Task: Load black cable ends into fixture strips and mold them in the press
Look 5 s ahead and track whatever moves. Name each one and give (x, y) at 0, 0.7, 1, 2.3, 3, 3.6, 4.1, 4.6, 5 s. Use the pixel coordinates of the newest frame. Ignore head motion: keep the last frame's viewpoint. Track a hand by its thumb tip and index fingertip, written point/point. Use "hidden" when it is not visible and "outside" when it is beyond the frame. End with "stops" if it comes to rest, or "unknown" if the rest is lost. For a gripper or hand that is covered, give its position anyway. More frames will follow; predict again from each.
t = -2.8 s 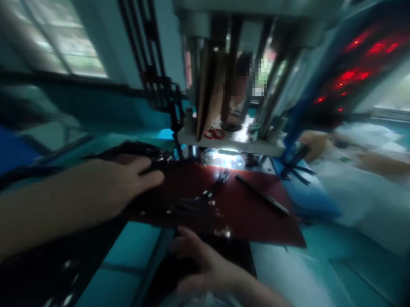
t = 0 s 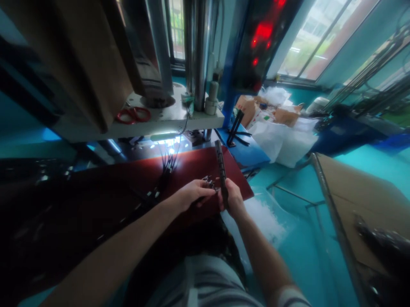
dark metal fixture strip: (222, 174) (214, 174) (218, 174) (218, 174) (213, 172) (218, 173) (219, 175) (217, 175) (214, 174)
left hand: (218, 192)/(211, 194) (216, 197)/(216, 200) (216, 186)/(213, 190) (217, 183)/(212, 185) (216, 187)/(213, 186) (212, 173)/(213, 178) (216, 178)/(211, 183) (214, 180)/(211, 182) (212, 180)/(211, 183)
right hand: (227, 179)/(218, 182) (218, 182)/(210, 182) (222, 181)/(214, 180) (223, 183)/(217, 174) (219, 183)/(214, 175) (223, 182)/(218, 174) (223, 183)/(218, 175) stops

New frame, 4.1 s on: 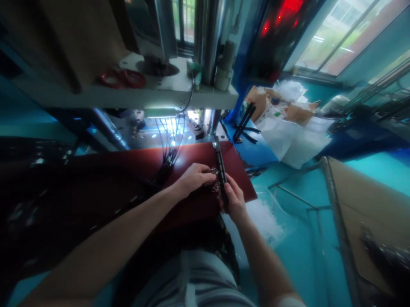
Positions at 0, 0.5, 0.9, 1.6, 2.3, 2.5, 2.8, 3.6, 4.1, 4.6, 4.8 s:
dark metal fixture strip: (222, 174) (219, 173) (216, 171) (219, 173) (217, 172) (214, 171) (219, 170) (216, 173) (214, 172) (217, 162) (215, 159)
small bunch of black cables: (212, 183) (211, 184) (210, 184) (210, 181) (208, 180) (206, 180) (209, 180) (205, 178) (204, 179) (208, 177) (206, 177)
left hand: (218, 177)/(212, 181) (216, 178)/(213, 181) (214, 178)/(212, 181) (214, 172)/(210, 172) (212, 170)/(210, 169) (212, 169)/(209, 171) (212, 162)/(209, 163) (208, 158)/(205, 160) (207, 161)/(203, 163) (209, 155)/(207, 156) (203, 151)/(203, 150)
right hand: (225, 182)/(220, 172) (225, 183)/(220, 172) (221, 183)/(218, 171) (224, 182)/(219, 172) (221, 182)/(217, 172) (219, 182)/(216, 171) (223, 182)/(219, 172) (221, 183)/(217, 172) (220, 183)/(216, 173) (220, 170)/(218, 164) (221, 171)/(223, 169)

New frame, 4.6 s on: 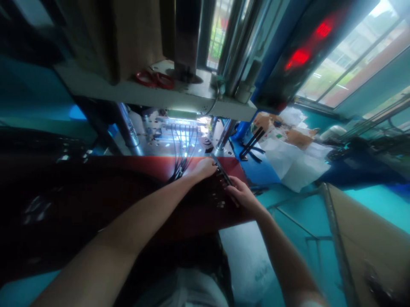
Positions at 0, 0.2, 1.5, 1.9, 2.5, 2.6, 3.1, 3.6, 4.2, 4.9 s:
dark metal fixture strip: (225, 178) (223, 175) hidden hidden hidden hidden (230, 191) stops
dark metal fixture strip: (181, 127) (181, 127) hidden hidden (189, 134) (194, 133) (228, 145) (260, 165) (237, 179) (235, 178)
small bunch of black cables: (179, 169) (179, 169) (176, 153) (175, 149) (199, 152) (205, 156) (232, 186) (244, 210) (239, 195) (123, 143)
left hand: (216, 170)/(215, 170) (212, 165)/(212, 164) (187, 147)/(186, 143) (186, 143)/(186, 141) (205, 145)/(215, 149) (208, 142)/(219, 147) (235, 179)/(240, 185) (247, 211)/(245, 220) (241, 191)/(243, 199) (95, 104)/(109, 117)

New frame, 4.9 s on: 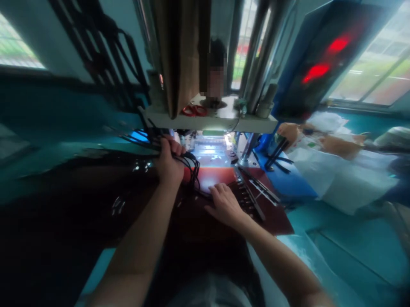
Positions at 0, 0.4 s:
small bunch of black cables: (236, 197) (201, 184)
small bunch of black cables: (179, 156) (122, 127)
left hand: (164, 133)/(171, 140) (93, 113)/(99, 115)
right hand: (205, 207)/(206, 191) (209, 190)/(205, 190)

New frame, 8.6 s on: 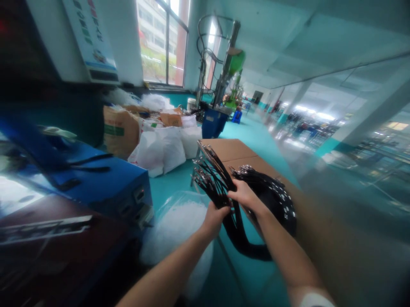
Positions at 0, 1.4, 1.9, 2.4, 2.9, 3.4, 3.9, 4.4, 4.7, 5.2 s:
large bundle of black cables: (238, 239) (235, 239) (237, 237) (244, 253) (245, 254) (243, 255) (240, 253) (238, 252) (232, 243) (233, 253)
left hand: (232, 208)/(232, 200) (231, 206)/(225, 193) (227, 196)/(222, 198) (236, 211)/(232, 207) (239, 213)/(232, 225) (236, 214)/(233, 210) (237, 215)/(230, 211) (236, 216)/(230, 208) (234, 219)/(228, 212) (229, 220)/(228, 217)
right hand: (228, 194)/(225, 190) (228, 193)/(227, 192) (249, 207)/(246, 203) (242, 231)/(238, 226) (240, 235)/(238, 237) (243, 227)/(241, 228) (240, 226)/(240, 221) (237, 226)/(237, 216) (235, 233)/(231, 214) (234, 227)/(231, 223)

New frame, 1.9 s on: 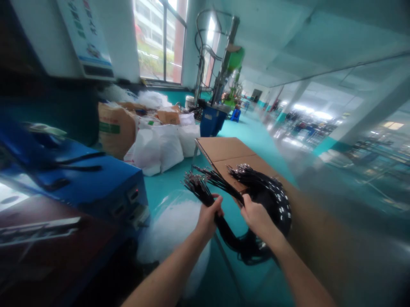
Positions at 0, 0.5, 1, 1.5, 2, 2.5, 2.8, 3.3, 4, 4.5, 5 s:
large bundle of black cables: (232, 239) (239, 255) (239, 257) (238, 257) (235, 256) (232, 255) (227, 245) (228, 256) (228, 258) (224, 258) (221, 256)
left hand: (222, 197)/(218, 198) (231, 212)/(228, 207) (234, 215)/(226, 226) (231, 216)/(228, 210) (232, 216)/(225, 212) (231, 217)/(226, 209) (229, 220)/(223, 213) (224, 221)/(223, 218) (228, 222)/(223, 218) (228, 235)/(225, 230) unknown
right hand: (245, 207)/(242, 204) (237, 233)/(234, 227) (235, 236)/(233, 238) (239, 228)/(236, 229) (235, 227)/(235, 222) (232, 227)/(232, 217) (230, 234)/(227, 215) (229, 229)/(226, 224) (223, 226)/(230, 230) (244, 203)/(241, 205) (222, 207)/(222, 208)

